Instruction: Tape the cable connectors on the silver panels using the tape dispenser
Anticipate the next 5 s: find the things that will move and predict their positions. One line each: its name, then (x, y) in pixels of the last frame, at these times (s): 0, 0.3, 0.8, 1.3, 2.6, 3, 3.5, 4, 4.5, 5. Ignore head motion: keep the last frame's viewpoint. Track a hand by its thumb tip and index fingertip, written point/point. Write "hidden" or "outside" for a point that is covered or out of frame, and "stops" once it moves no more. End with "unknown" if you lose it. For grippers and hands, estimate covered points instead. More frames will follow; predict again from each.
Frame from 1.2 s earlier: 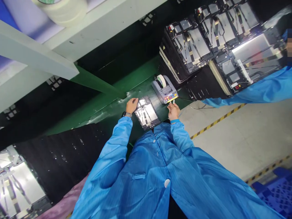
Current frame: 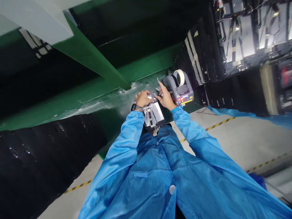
small white tape strip: (158, 80) (152, 88) (147, 85) (156, 80) (134, 99) (132, 98) (137, 109) (139, 108) (138, 108) hidden
left hand: (153, 101)/(150, 95) (152, 101)/(150, 95) (152, 101)/(150, 95) (153, 101)/(150, 95) (140, 108)/(135, 104) (140, 107)/(136, 105) (139, 107)/(134, 103) (140, 107)/(137, 103) (140, 106)/(140, 105) (140, 106)/(140, 104)
right hand: (156, 95)/(159, 81) (156, 100)/(152, 88) (154, 100)/(149, 87) (153, 98)/(157, 82) (142, 105)/(134, 99) (141, 105)/(132, 100) (142, 113)/(140, 108) (144, 110)/(141, 107) (145, 108)/(141, 107) (146, 111)/(140, 106)

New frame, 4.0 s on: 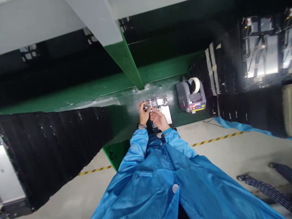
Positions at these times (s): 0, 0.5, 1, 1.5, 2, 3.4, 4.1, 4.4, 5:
silver panel with cables: (160, 113) (160, 113) (159, 115) (160, 113) (155, 114) (123, 117) stops
small white tape strip: hidden hidden hidden hidden hidden (195, 114) (200, 117) (182, 109) (177, 108)
small white tape strip: hidden hidden hidden hidden hidden hidden (191, 116) (176, 111) (172, 111)
left hand: (150, 108)/(148, 104) (151, 106)/(151, 105) (151, 106)/(151, 105) (151, 106)/(150, 105) (152, 123)/(143, 118) (155, 121)/(151, 118) (165, 103)/(162, 97) (169, 103)/(159, 93) (163, 106)/(149, 99)
right hand: (155, 111)/(152, 108) (156, 109)/(152, 108) (156, 112)/(151, 106) (170, 110)/(170, 104) (163, 122)/(165, 114) (196, 115)/(195, 115) (191, 119)/(196, 119) (173, 118)/(180, 113) (169, 117)/(176, 110)

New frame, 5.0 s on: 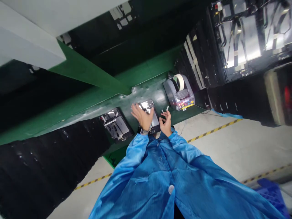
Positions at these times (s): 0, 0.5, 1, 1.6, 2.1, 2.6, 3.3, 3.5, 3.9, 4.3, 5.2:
small white tape strip: (167, 108) (159, 91) (149, 88) (149, 89) (145, 92) (144, 92) (146, 88) (143, 93) (144, 93) (144, 89) (134, 104)
small white tape strip: (162, 111) (152, 105) hidden hidden hidden hidden hidden hidden hidden hidden hidden
left hand: (152, 109)/(137, 103) (149, 107)/(143, 99) (147, 106)/(142, 101) (149, 106)/(143, 103) (149, 107)/(143, 102) (149, 106)/(143, 102) (150, 106)/(143, 103) (150, 106)/(142, 102) (150, 106)/(143, 102) (150, 106)/(143, 103) (130, 113)/(128, 111)
right hand: (160, 118)/(166, 110) (153, 105)/(159, 93) (150, 104)/(151, 89) (152, 103)/(150, 91) (151, 106)/(145, 94) (149, 107)/(145, 94) (152, 104)/(146, 91) (151, 106)/(144, 94) (149, 107)/(145, 94) (150, 106)/(147, 90) (140, 114)/(135, 106)

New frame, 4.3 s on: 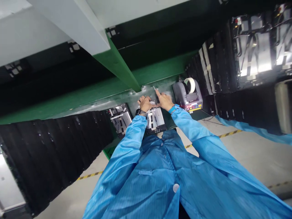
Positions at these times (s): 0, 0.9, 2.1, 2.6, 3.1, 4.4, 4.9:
small white tape strip: (154, 88) (143, 101) (145, 103) (140, 102) (141, 103) (143, 109) (143, 109)
left hand: (157, 105)/(151, 101) (137, 110)/(136, 107) (144, 110)/(141, 109) (144, 110)/(140, 108) (144, 110)/(141, 108) (143, 110)/(142, 107) (143, 110)/(144, 106)
right hand: (158, 105)/(157, 90) (147, 112)/(143, 103) (145, 113)/(145, 104) (147, 107)/(140, 102) (148, 108)/(140, 103) (145, 115)/(143, 109) (145, 113)/(143, 109)

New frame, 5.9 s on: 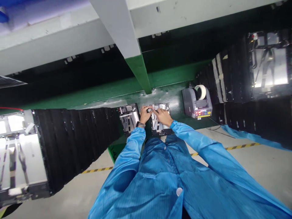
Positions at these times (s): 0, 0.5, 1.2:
silver panel with cables: (161, 119) (161, 119) (146, 123)
left hand: (152, 111)/(153, 109) (153, 110)/(152, 108) (140, 124)/(135, 119)
right hand: (158, 114)/(153, 110) (167, 114)/(165, 108) (154, 126)/(154, 120)

